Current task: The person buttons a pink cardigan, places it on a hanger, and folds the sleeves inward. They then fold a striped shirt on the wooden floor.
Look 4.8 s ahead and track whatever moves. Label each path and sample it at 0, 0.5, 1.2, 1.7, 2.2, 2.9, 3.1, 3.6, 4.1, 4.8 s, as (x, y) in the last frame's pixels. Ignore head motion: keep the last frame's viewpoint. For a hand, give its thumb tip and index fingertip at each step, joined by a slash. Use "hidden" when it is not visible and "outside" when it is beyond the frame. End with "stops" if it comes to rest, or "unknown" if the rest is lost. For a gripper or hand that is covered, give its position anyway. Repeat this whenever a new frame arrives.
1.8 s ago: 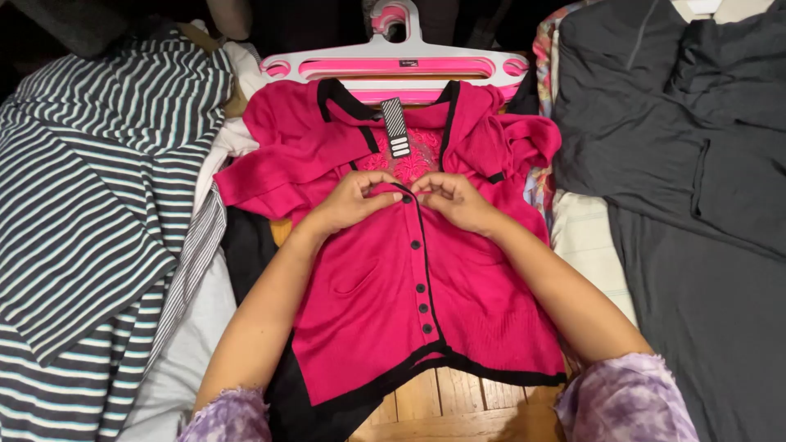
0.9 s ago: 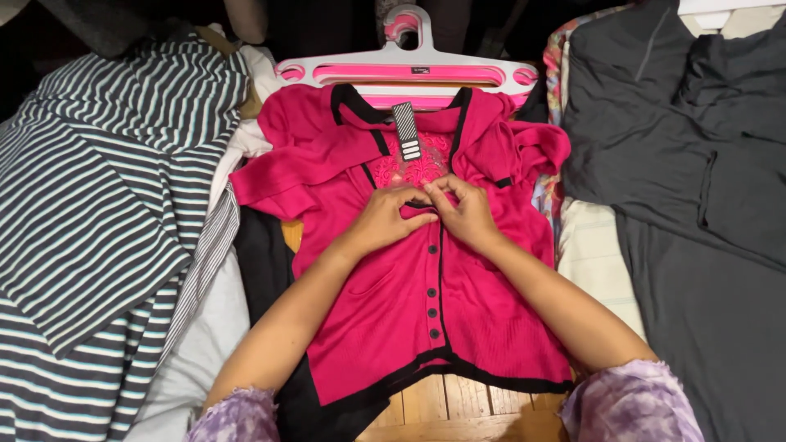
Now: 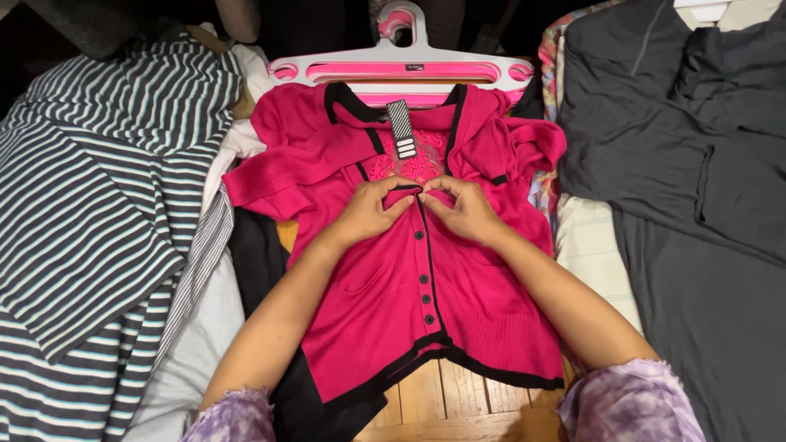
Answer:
left hand: (414, 199)/(421, 185) (414, 199)/(416, 187) (413, 222)/(415, 212) (411, 216)/(417, 208) (414, 205)/(417, 193) (415, 206)/(418, 187) (414, 197)/(419, 186) (377, 209)/(385, 200) (415, 219)/(419, 206) (417, 259)/(411, 257)
right hand: (424, 199)/(421, 193) (423, 199)/(416, 190) (446, 184)/(439, 169) (434, 210)/(421, 209) (432, 208)/(420, 201) (425, 202)/(418, 197) (426, 200)/(419, 196) (449, 189)/(441, 182) (438, 213)/(418, 189) (448, 263)/(449, 260)

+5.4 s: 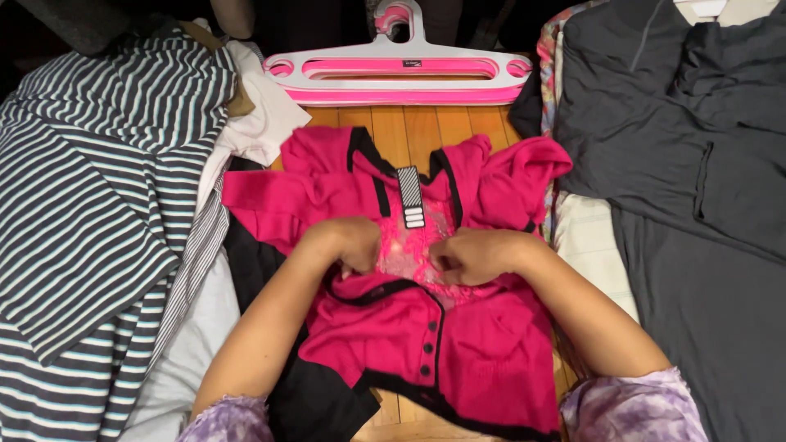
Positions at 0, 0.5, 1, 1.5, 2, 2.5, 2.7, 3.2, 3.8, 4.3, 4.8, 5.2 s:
pink cardigan with black trim: (418, 270) (419, 273) (420, 257) (420, 257) (419, 256) (420, 256) (418, 257) (423, 253) (421, 253) stops
left hand: (363, 277)/(364, 272) (328, 144)/(313, 122) (312, 123)/(306, 100) (365, 175)/(362, 164) (313, 150)/(308, 147) (307, 166)/(305, 159) (289, 162)/(288, 158) (318, 170)/(317, 156) (299, 165)/(299, 124) (296, 157)/(292, 146) (328, 163)/(315, 134) (327, 159)/(313, 134)
right hand: (443, 283)/(441, 274) (463, 167)/(470, 141) (513, 130)/(516, 117) (447, 194)/(459, 174) (466, 174)/(468, 165) (469, 177)/(475, 163) (486, 200)/(487, 172) (653, 111)/(690, 95) (516, 152)/(513, 138) (492, 172)/(492, 154) (450, 186)/(444, 178) (446, 183)/(447, 181)

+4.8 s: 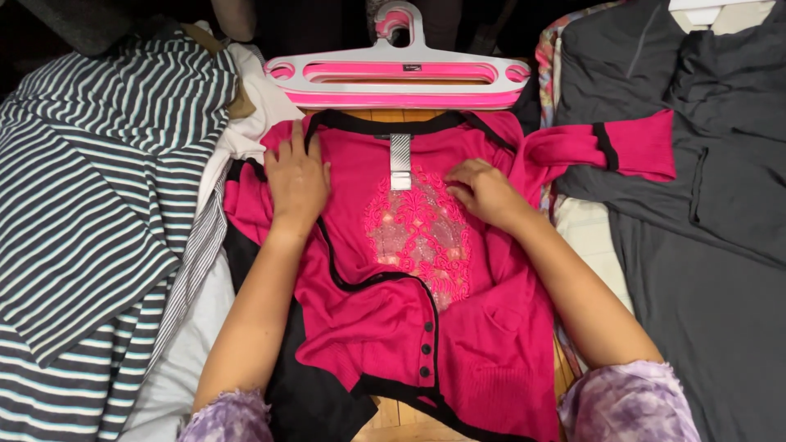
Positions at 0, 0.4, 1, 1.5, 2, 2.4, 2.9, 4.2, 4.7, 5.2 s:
left hand: (327, 166)/(314, 137) (327, 162)/(312, 137) (369, 181)/(360, 153) (355, 178)/(340, 161) (347, 167)/(339, 149) (341, 161)/(335, 150) (348, 162)/(334, 140) (367, 174)/(355, 149) (316, 165)/(313, 133) (318, 160)/(316, 135)
right hand: (449, 190)/(443, 182) (446, 187)/(446, 185) (423, 203)/(426, 173) (433, 192)/(433, 173) (425, 193)/(432, 164) (423, 211)/(424, 177) (407, 197)/(409, 167) (388, 232)/(400, 179) (373, 208)/(379, 164) (413, 114)/(414, 90)

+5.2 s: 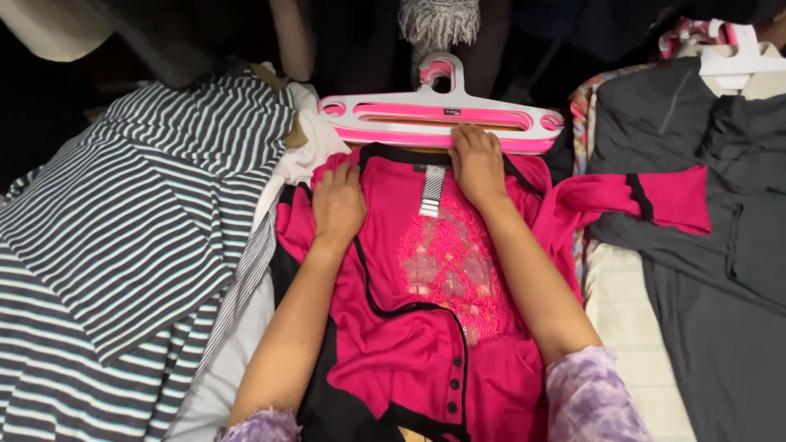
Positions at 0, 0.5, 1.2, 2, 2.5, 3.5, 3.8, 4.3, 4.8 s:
white plastic hanger: (441, 101) (444, 100) (401, 117) (476, 156) (499, 168) (458, 169) (463, 159) (479, 154) (466, 175)
left hand: (357, 189)/(357, 167) (358, 188)/(358, 168) (262, 142)/(273, 123) (327, 147)/(340, 160) (337, 174)/(330, 174) (384, 167)/(387, 148) (416, 183)/(419, 158) (393, 156)/(380, 125) (399, 176)/(402, 171)
right hand: (449, 153)/(452, 132) (460, 141)/(458, 130) (407, 166)/(407, 148) (494, 173)/(502, 148) (517, 185)/(520, 155) (484, 188)/(490, 158) (482, 179)/(494, 150) (503, 177)/(515, 146) (494, 189)/(497, 157)

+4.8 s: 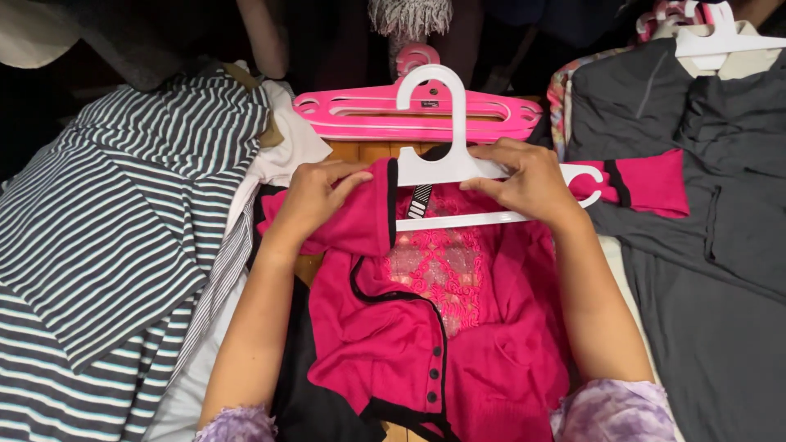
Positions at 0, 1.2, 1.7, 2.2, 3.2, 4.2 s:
white plastic hanger: (435, 172) (445, 149) (391, 189) (363, 144) (385, 164) (402, 190)
left hand: (369, 175)/(373, 170) (299, 152)/(256, 130) (369, 161)/(369, 156) (348, 150)/(319, 158) (381, 172)/(343, 172) (393, 189)/(369, 181)
right hand: (467, 185)/(468, 152) (466, 167)/(476, 137) (422, 201)/(421, 175) (528, 141)/(526, 137) (505, 129)/(496, 130) (434, 190)/(439, 181)

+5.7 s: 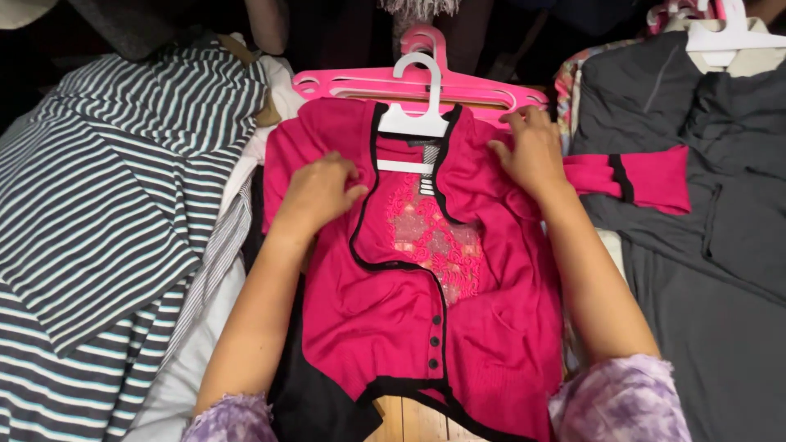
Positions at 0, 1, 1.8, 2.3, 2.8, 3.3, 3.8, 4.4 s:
left hand: (362, 190)/(354, 178) (436, 253)/(440, 241) (407, 266)/(417, 250) (412, 266)/(413, 242) (418, 267)/(419, 237) (419, 267)/(419, 244) (416, 264)/(422, 247) (416, 270)/(412, 246)
right hand: (492, 145)/(503, 122) (451, 260)/(463, 242) (458, 257)/(459, 241) (445, 278)/(445, 266) (438, 264)/(435, 256) (431, 274)/(427, 262) (429, 265)/(425, 256) (415, 284)/(420, 258)

